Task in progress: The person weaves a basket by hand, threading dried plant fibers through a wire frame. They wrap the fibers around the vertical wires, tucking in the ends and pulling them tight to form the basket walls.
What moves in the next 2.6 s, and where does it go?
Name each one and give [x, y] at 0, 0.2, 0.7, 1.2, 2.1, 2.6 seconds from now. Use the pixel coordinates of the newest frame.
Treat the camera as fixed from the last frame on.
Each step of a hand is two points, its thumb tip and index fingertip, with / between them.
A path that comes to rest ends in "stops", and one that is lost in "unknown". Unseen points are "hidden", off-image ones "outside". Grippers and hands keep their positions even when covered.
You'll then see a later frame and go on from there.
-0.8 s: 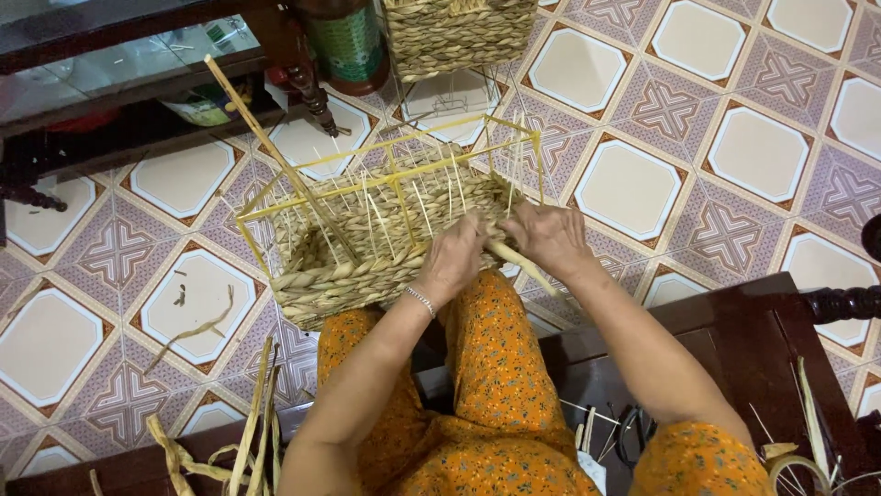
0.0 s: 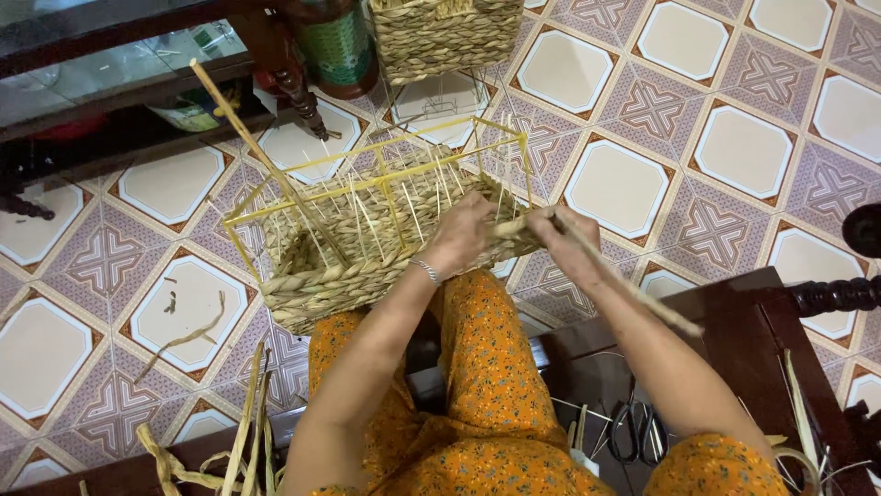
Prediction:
thick dried fiber strand: [606, 271] [598, 276] [671, 311] [559, 270] [549, 314] [653, 234]
thin dried fiber strand: hidden hidden [546, 281] [610, 171] [592, 217] [615, 205]
left hand: [496, 232]/[504, 220] [494, 249]/[506, 219] [488, 248]/[502, 203] [494, 233]/[495, 204] [484, 213]/[481, 189] [504, 237]/[514, 216]
right hand: [527, 222]/[525, 220] [526, 208]/[523, 208] [491, 209]/[512, 192] [562, 182]/[552, 200] [522, 230]/[526, 237] [548, 216]/[550, 215]

